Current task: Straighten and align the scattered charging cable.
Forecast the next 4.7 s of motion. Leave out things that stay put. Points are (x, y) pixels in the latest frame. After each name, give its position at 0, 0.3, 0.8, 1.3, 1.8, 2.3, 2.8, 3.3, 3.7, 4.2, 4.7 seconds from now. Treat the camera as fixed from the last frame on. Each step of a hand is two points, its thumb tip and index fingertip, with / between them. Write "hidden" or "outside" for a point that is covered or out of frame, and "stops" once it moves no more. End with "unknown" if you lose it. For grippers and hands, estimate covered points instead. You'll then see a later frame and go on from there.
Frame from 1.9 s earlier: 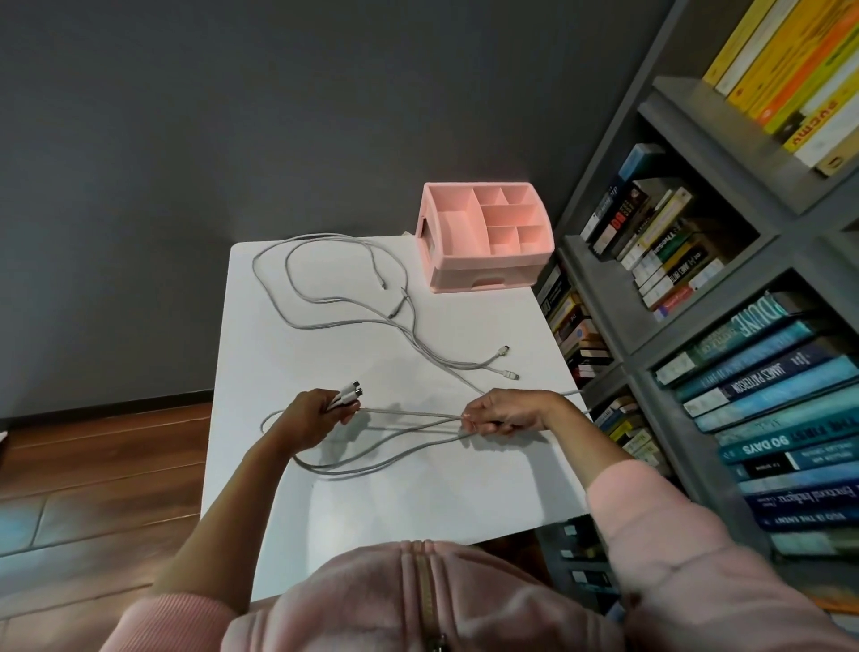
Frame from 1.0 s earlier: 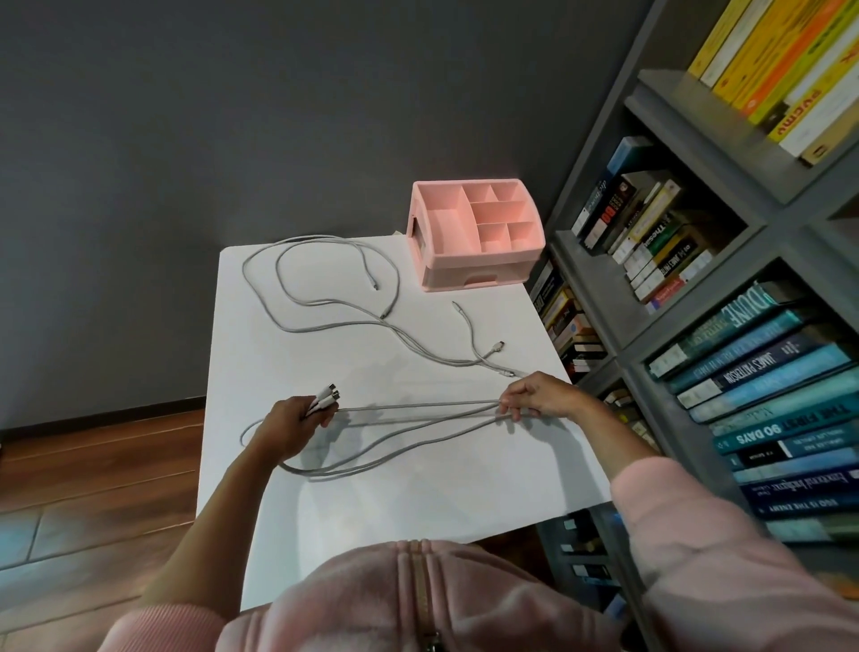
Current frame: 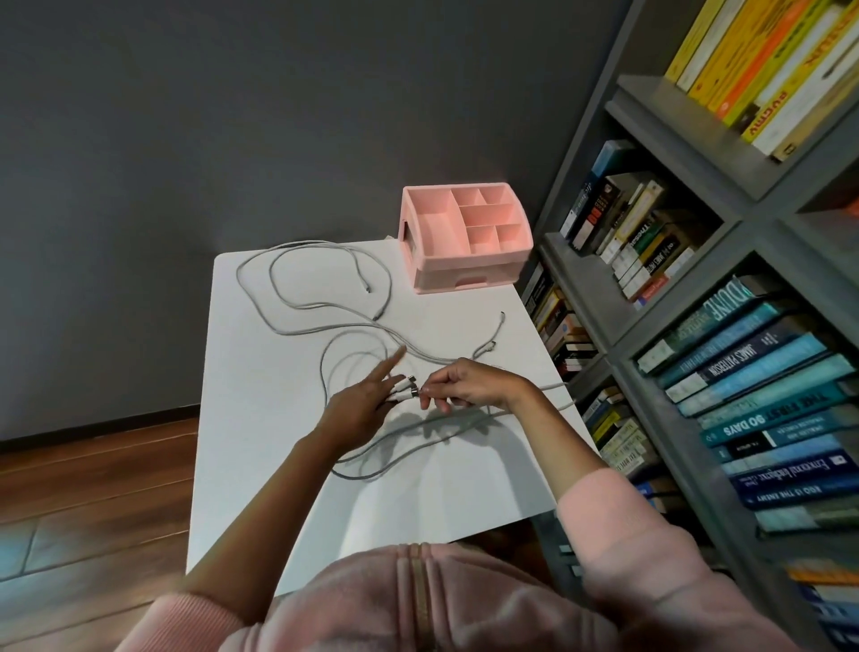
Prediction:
bunch of white charging cables: (396, 444) (391, 438) (391, 437) (395, 436) (403, 434) (419, 442) (433, 441) (420, 437) (424, 433) (423, 432) (428, 427)
left hand: (403, 397)/(418, 384) (353, 389)/(370, 383) (335, 397)/(344, 393) (328, 394)/(340, 400) (317, 403)/(328, 413) (310, 397)/(310, 384) (427, 377)/(435, 385) (406, 375)/(413, 386) (381, 376)/(383, 393) (374, 379)/(386, 383) (386, 359)/(405, 361)
right hand: (420, 389)/(419, 407) (455, 376)/(456, 394) (512, 343)/(507, 357) (551, 338)/(550, 352) (589, 333)/(585, 338) (547, 343)/(546, 355) (470, 351)/(466, 358) (520, 346)/(518, 348) (586, 345)/(579, 344) (565, 367)/(562, 365) (432, 339)/(432, 365)

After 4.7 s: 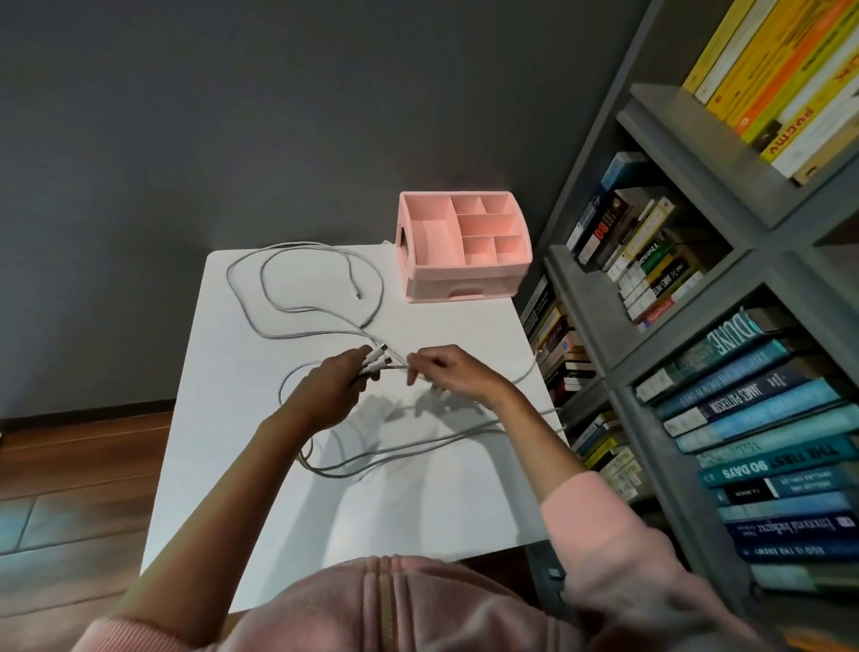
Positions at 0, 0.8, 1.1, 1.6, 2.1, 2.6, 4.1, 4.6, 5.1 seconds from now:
bunch of white charging cables: (396, 450) (362, 425) (327, 432) (327, 411) (334, 417) (341, 426) (351, 440) (345, 443) (347, 436)
white charging cable: (263, 335) (263, 335) (263, 335) (263, 335) (252, 331) (263, 341) (234, 307) (272, 350) (324, 376)
left hand: (358, 375)/(376, 378) (260, 325)/(281, 337) (246, 307)/(270, 331) (183, 303)/(207, 349) (201, 300)/(230, 339) (226, 317)/(249, 340) (240, 328)/(249, 345) (225, 344)/(233, 362) (192, 359)/(204, 373)
right hand: (408, 357)/(407, 383) (509, 388)/(507, 391) (324, 402)/(321, 422) (394, 387)/(394, 396) (457, 379)/(449, 375) (449, 305)/(439, 296) (279, 370)/(287, 395) (307, 407)/(325, 426) (362, 418)/(389, 431)

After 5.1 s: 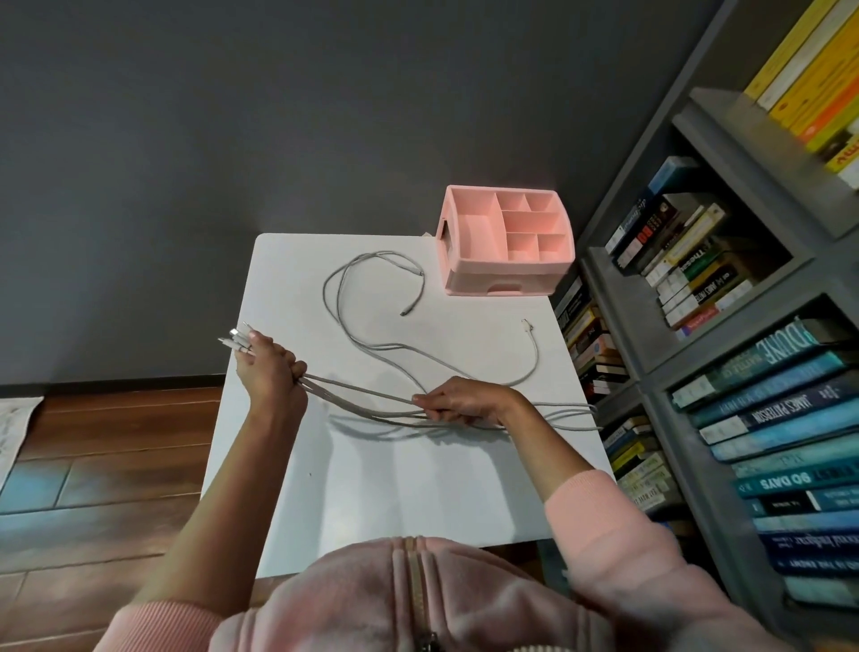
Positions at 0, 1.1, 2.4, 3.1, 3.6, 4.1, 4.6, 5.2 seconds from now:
white charging cable: (383, 356) (401, 371) (366, 353) (361, 339) (368, 319) (358, 254) (322, 222) (354, 298)
left hand: (255, 333)/(267, 346) (300, 297)/(300, 321) (281, 353)/(283, 365) (355, 338)/(372, 347) (281, 336)/(299, 338) (297, 341)/(319, 342) (291, 340)/(311, 343) (278, 346)/(282, 355)
right hand: (409, 400)/(435, 415) (428, 384)/(444, 400) (445, 345)/(451, 365) (396, 321)/(405, 343) (445, 310)/(447, 330) (405, 248)/(399, 267) (362, 211)/(356, 232) (399, 274)/(402, 296)

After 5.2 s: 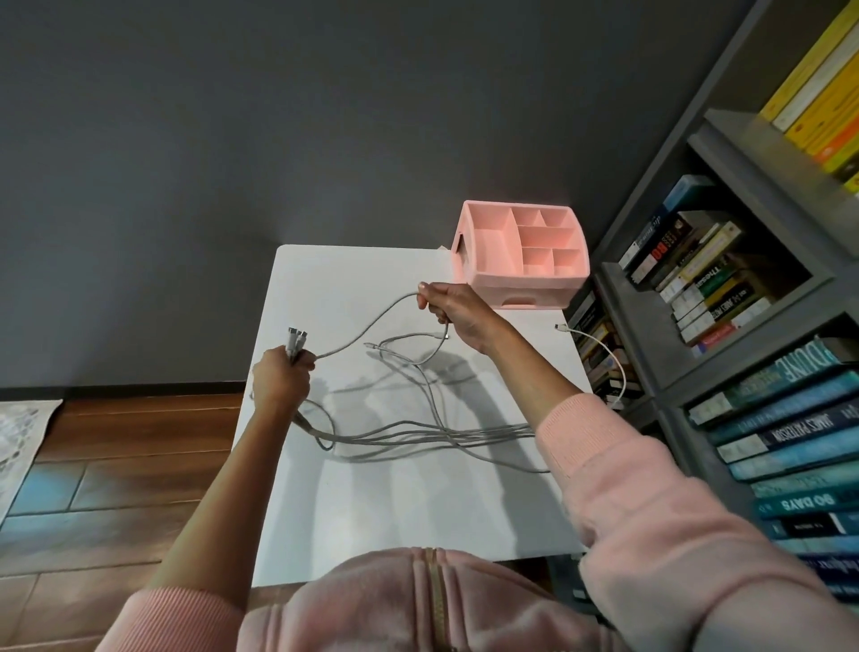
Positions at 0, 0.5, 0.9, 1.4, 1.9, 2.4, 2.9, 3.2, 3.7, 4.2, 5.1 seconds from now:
bunch of white charging cables: (409, 433) (412, 422) (405, 418) (408, 445) (408, 424) (412, 411) (418, 421) (416, 420) (418, 427) (437, 439) (454, 429)
white charging cable: (387, 309) (385, 326) (382, 331) (399, 405) (378, 344) (399, 333) (421, 345) (427, 349) (435, 358) (454, 384) (533, 372)
white charging cable: (510, 465) (510, 465) (435, 388) (429, 303) (390, 355) stops
left hand: (300, 354)/(303, 363) (356, 322)/(358, 339) (350, 331)/(351, 349) (372, 381)/(363, 396) (348, 334)/(348, 355) (341, 315)/(341, 335) (346, 326)/(344, 346) (339, 329)/(338, 350) (351, 339)/(349, 361) (407, 354)/(398, 372) (399, 317)/(404, 343)
right hand: (419, 287)/(422, 308) (399, 319)/(389, 337) (407, 359)/(402, 358) (382, 237)/(373, 221) (362, 327)/(358, 351) (446, 339)/(448, 358) (486, 352)/(490, 373) (507, 361)/(508, 381) (523, 377)/(519, 382) (490, 399)/(474, 370) (654, 358)/(639, 363)

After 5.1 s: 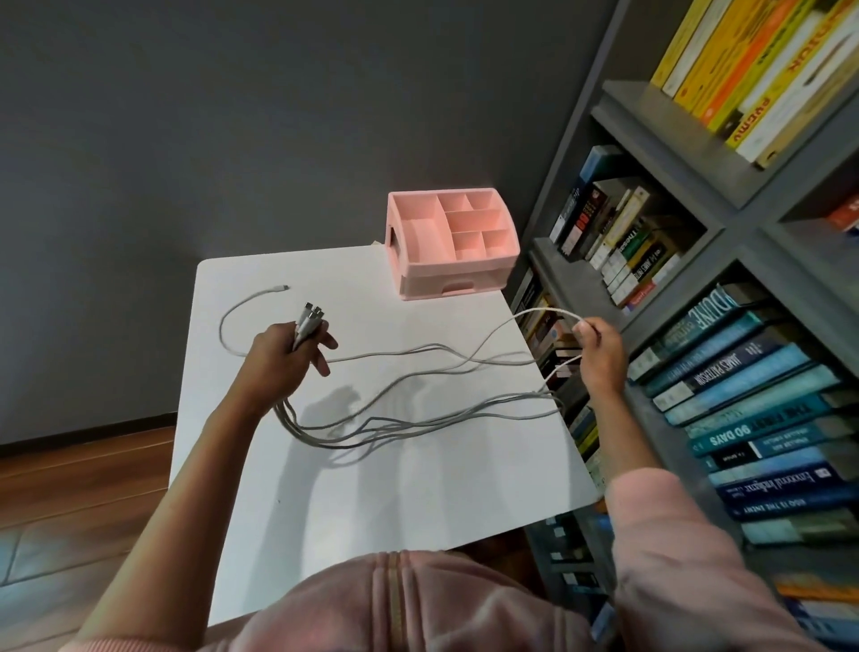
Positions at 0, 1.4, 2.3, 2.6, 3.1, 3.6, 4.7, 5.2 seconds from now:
bunch of white charging cables: (396, 426) (350, 428) (317, 409) (298, 412) (289, 423) (331, 429) (344, 421) (354, 416)
white charging cable: (403, 352) (403, 352) (403, 352) (383, 359) (403, 385) (432, 349) (453, 338) (456, 336)
left hand: (323, 321)/(333, 347) (250, 289)/(280, 325) (151, 345)/(154, 382) (168, 363)/(159, 386) (188, 375)/(191, 378) (197, 352)/(227, 355) (248, 316)/(265, 326) (225, 315)/(244, 321)
right hand: (583, 325)/(571, 332) (256, 383)/(269, 440) (383, 376)/(393, 384) (300, 359)/(296, 359) (282, 380)/(276, 377) (295, 386)/(278, 386) (270, 311)/(267, 312) (275, 351)/(274, 359)

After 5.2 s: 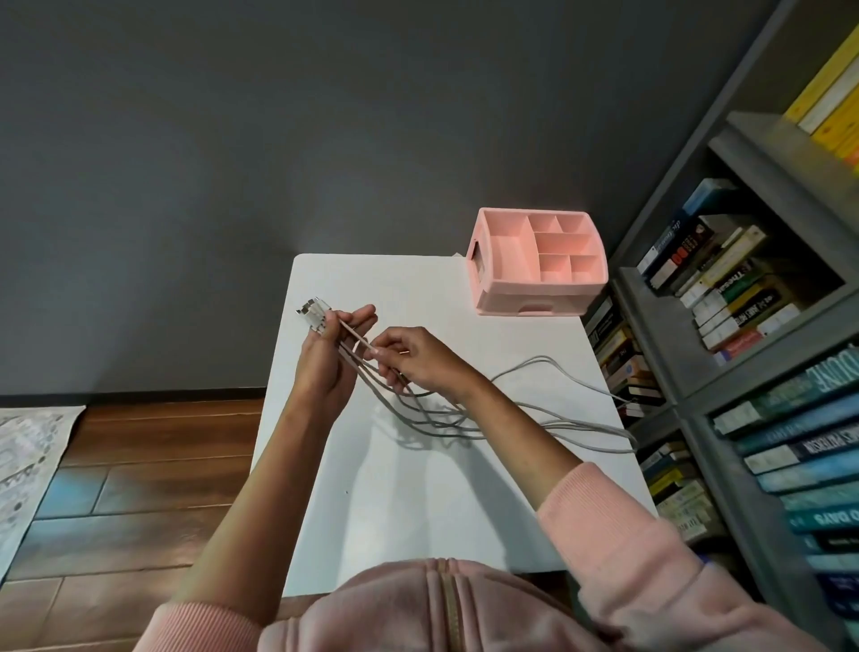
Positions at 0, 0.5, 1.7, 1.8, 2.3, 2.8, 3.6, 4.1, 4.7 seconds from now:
bunch of white charging cables: (436, 423) (433, 421) (426, 411) (426, 412) (428, 408) (437, 435) (445, 440) (444, 439) (462, 437)
left hand: (332, 310)/(349, 318) (317, 320)/(331, 335) (275, 316)/(291, 331) (274, 314)/(289, 329) (285, 301)/(298, 319) (413, 348)/(414, 357) (390, 391)/(384, 408) (362, 384)/(359, 402) (399, 359)/(406, 341)
right hand: (372, 350)/(370, 357) (380, 378)/(406, 397) (458, 415)/(491, 430) (467, 415)/(483, 434) (487, 419)/(496, 442) (448, 387)/(456, 407) (496, 394)/(503, 415) (539, 387)/(549, 407) (496, 379)/(503, 398)

